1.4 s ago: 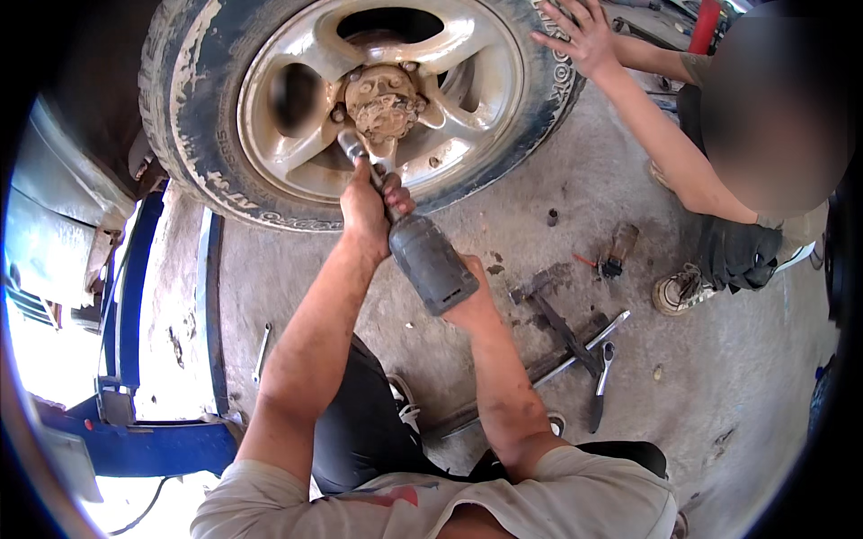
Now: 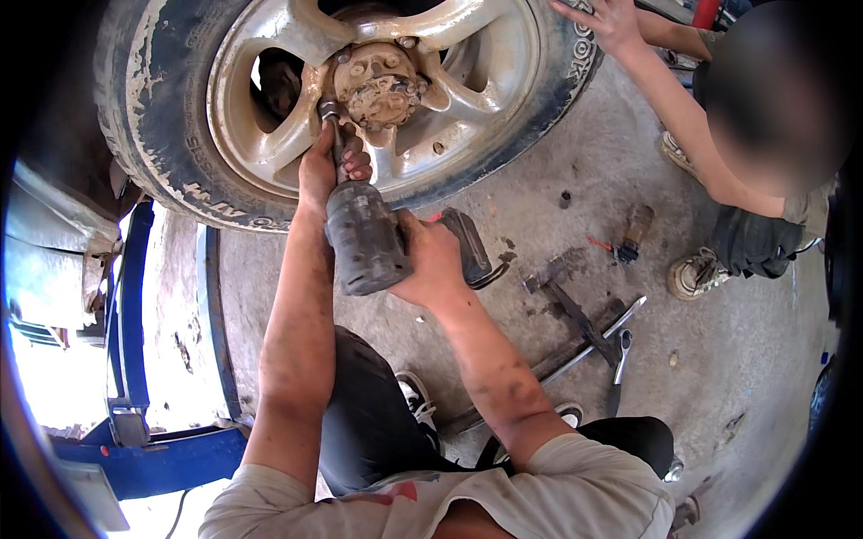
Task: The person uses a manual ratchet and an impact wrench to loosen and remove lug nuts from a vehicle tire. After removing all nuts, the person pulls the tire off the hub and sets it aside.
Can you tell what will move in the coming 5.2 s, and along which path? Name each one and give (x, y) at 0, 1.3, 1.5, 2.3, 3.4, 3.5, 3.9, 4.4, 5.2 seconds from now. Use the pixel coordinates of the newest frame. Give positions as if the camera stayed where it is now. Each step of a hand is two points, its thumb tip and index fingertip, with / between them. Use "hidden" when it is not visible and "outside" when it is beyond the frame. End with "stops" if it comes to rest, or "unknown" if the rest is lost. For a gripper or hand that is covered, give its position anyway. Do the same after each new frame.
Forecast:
grey cordless impact wrench: (369, 239) (379, 233) (359, 231) (476, 246) (449, 204) (454, 201) (462, 204) (458, 204) (465, 199)
steel socket with extension bar: (336, 137) (340, 134) (336, 131) (459, 154) (437, 118) (438, 117) (441, 120) (437, 122) (443, 119)
left hand: (330, 119)/(346, 131) (323, 105)/(332, 136) (322, 105)/(327, 135) (446, 134)/(462, 137) (429, 112)/(450, 117) stops
right hand: (376, 265)/(396, 225) (379, 255)/(389, 206) (374, 262)/(385, 216) (492, 269)/(494, 233) (455, 228)/(468, 202) (457, 228)/(469, 200) (463, 225)/(473, 202) unknown

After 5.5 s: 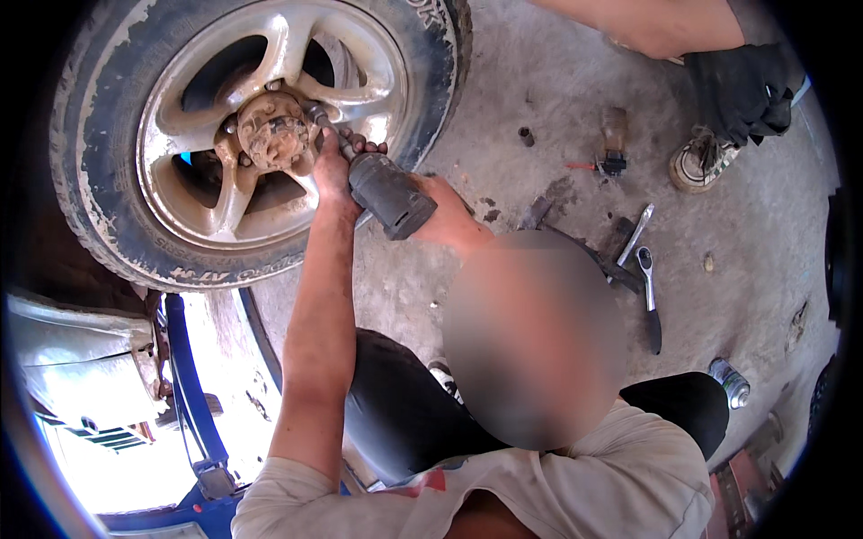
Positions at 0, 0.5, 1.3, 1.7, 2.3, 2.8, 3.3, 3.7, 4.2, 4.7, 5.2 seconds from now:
grey cordless impact wrench: (391, 194) (363, 207) (309, 234) (301, 237) (289, 236) (291, 230) (290, 230) (287, 232) (284, 231) (288, 225) (267, 232)
steel socket with extension bar: (336, 135) hidden hidden hidden (235, 158) (237, 156) stops
left hand: (325, 128)/(345, 136) (357, 137)/(391, 144) (247, 171)/(268, 148) (237, 166)/(254, 148) (224, 164)/(244, 160) (227, 158)/(247, 158) (227, 157)/(246, 159) (225, 158)/(242, 158) (225, 156)/(239, 154) (228, 146)/(241, 147) (225, 151)/(234, 156)
right hand: (391, 219)/(392, 189) (431, 248)/(429, 220) (321, 257)/(328, 213) (326, 252)/(333, 209) (321, 249)/(331, 207) (325, 245)/(333, 204) (318, 245)/(332, 205) (317, 243)/(329, 204) (314, 244)/(327, 206) (306, 245)/(317, 210) (288, 263)/(299, 233)

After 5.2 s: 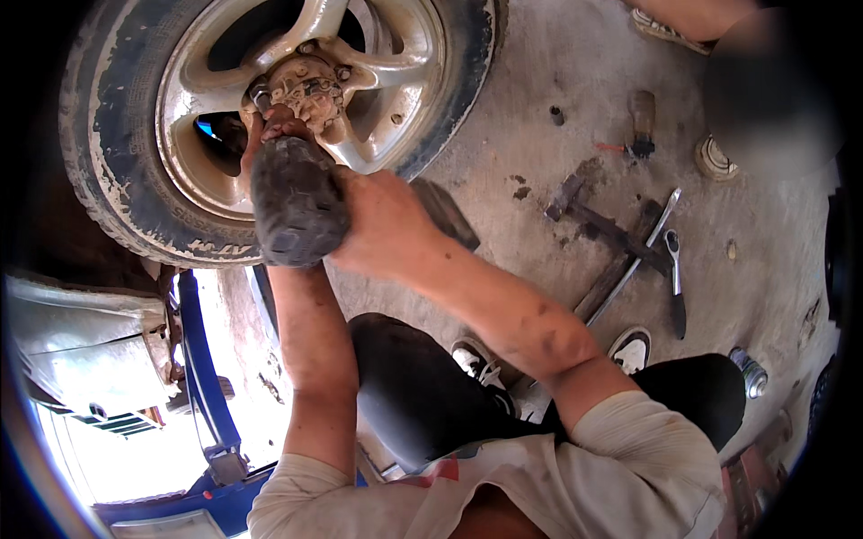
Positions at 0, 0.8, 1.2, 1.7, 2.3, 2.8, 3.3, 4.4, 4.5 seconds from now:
grey cordless impact wrench: (299, 199) (326, 205) (315, 199) (303, 190) (331, 185) (337, 182) (308, 186) (312, 193) (310, 194)
right hand: (323, 232)/(335, 201) (339, 228)/(347, 195) (347, 211)/(355, 180) (329, 220)/(338, 197) (331, 215)/(337, 188) (332, 221)/(338, 190) stops

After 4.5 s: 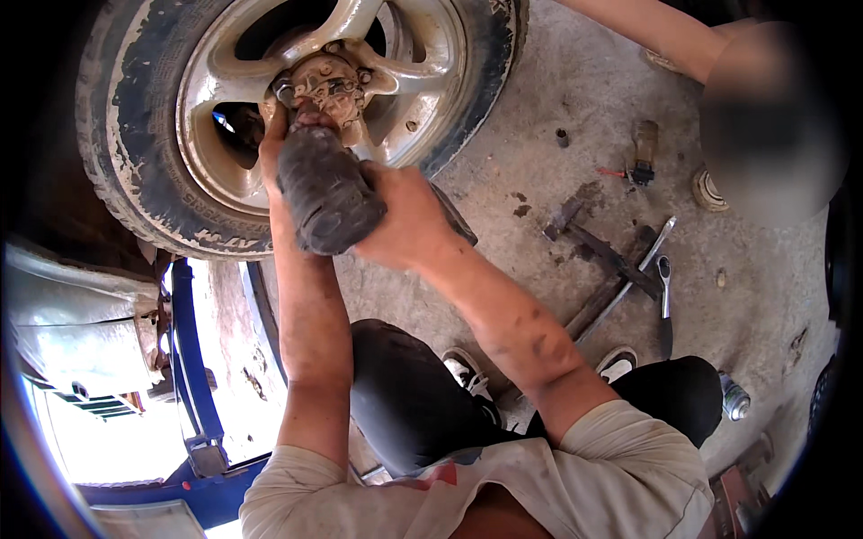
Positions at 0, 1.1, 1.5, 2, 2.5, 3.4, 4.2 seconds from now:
grey cordless impact wrench: (330, 190) (346, 184) (347, 183) (349, 183) (342, 187) (334, 183) (374, 188)
left hand: (281, 99)/(300, 102) (284, 101)/(303, 110) (286, 101)/(305, 108) (287, 97)/(307, 107) (282, 109)/(300, 112) (278, 102)/(298, 104) (294, 113)/(321, 115)
right hand: (344, 217)/(356, 189) (353, 213)/(369, 189) (354, 213)/(371, 188) (359, 221)/(364, 182) (354, 224)/(358, 192) (342, 218)/(352, 180) (368, 221)/(371, 193)

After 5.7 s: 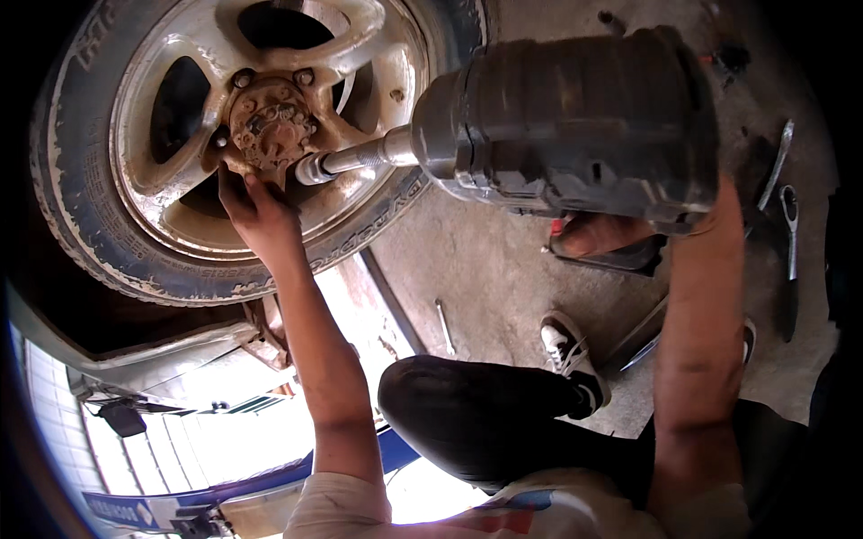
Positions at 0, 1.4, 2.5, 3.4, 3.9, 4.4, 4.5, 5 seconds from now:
grey cordless impact wrench: (566, 132) (510, 204) (556, 194) (466, 210) (468, 227) (507, 223) (475, 249) (377, 209)
steel socket with extension bar: (353, 158) (428, 209) (479, 189) (416, 201) (410, 207) (398, 210) (363, 236) (254, 177)
left hand: (248, 174)/(229, 164) (157, 284)/(114, 242) (174, 143)/(154, 135) (183, 210)/(172, 200) (176, 230)/(170, 219) (173, 357)/(168, 322) (182, 412)/(181, 377) (247, 189)/(280, 158)
right hand: (566, 246)/(542, 147) (523, 250)/(510, 196) (554, 241)/(534, 191) (414, 64)/(372, 31) (445, 161)/(412, 117) (511, 288)/(492, 238) (479, 292)/(454, 255) (414, 263)/(374, 226)

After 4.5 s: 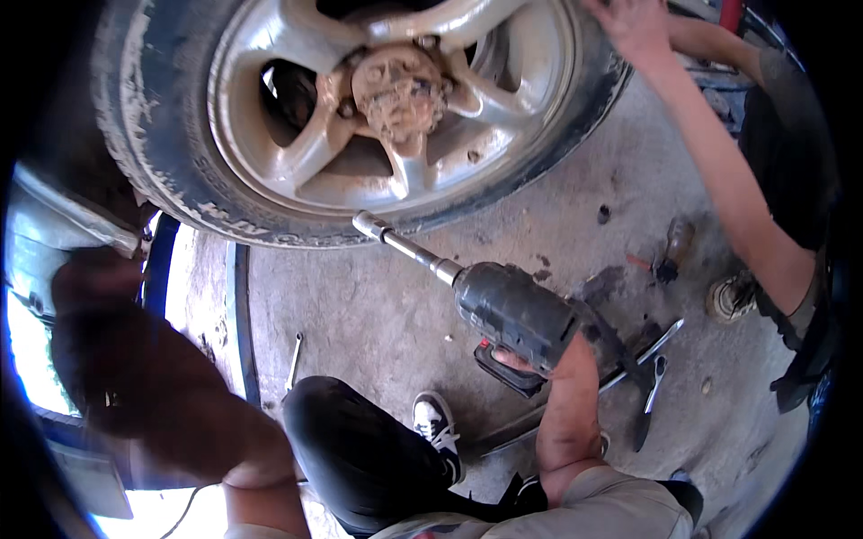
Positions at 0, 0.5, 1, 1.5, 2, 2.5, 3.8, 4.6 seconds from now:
grey cordless impact wrench: (516, 315) (523, 255) (467, 216) (470, 215) (437, 198) (451, 194) (466, 264) (615, 254)
steel socket with extension bar: (406, 247) (408, 120) (383, 94) (387, 94) (372, 98) (385, 94) (392, 105) (481, 165)
left hand: (156, 387)/(153, 286) (414, 127)/(434, 130) (374, 93)/(414, 103) (315, 179)/(343, 137) (512, 293)/(504, 260) (504, 297)/(516, 261) (384, 101)/(426, 117) (473, 135)/(497, 153)
right hand: (495, 348)/(496, 312) (485, 304)/(488, 260) (455, 266)/(462, 210) (442, 250)/(449, 207) (463, 223)/(458, 205) (478, 223)/(470, 211) (447, 286)/(449, 246) (540, 309)/(560, 261)

